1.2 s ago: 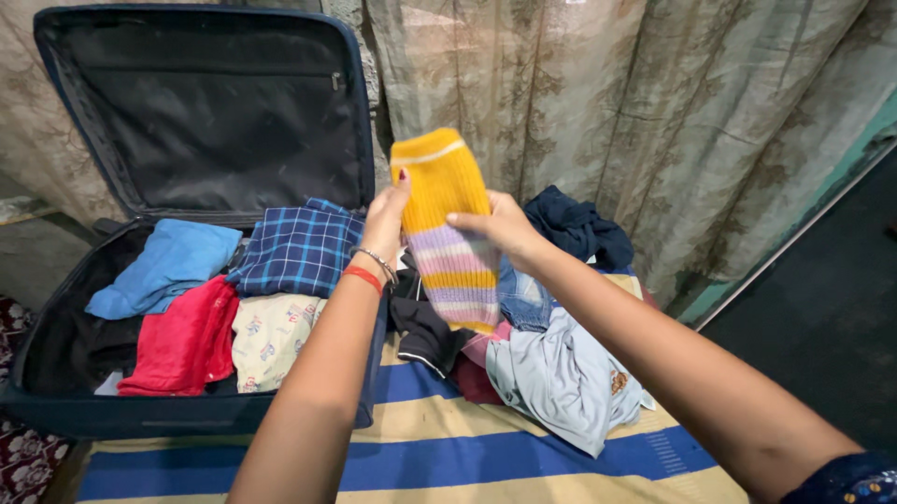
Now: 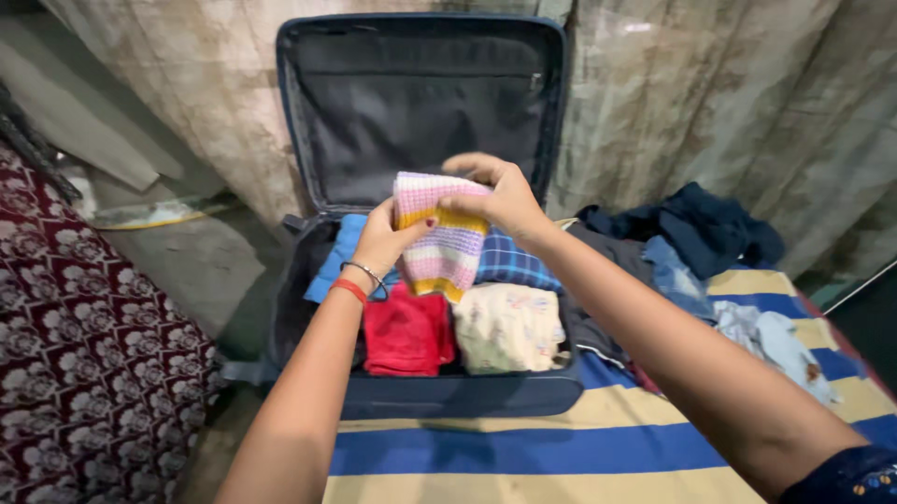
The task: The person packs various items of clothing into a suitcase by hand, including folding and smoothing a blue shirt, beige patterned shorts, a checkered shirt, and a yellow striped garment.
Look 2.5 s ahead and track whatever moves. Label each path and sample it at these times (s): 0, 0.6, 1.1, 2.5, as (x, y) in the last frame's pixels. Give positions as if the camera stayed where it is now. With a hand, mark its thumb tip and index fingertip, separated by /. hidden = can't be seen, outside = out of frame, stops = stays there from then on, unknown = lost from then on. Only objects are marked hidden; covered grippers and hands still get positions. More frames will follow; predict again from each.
yellow striped knit garment: (440, 234) (366, 291) (359, 319) (365, 321)
left hand: (433, 220)/(426, 198) (347, 267)/(347, 270) (350, 298)/(350, 266) (373, 302)/(363, 281)
right hand: (446, 202)/(447, 170) (367, 267)/(388, 238) (374, 314)/(370, 284) (388, 346)/(375, 288)

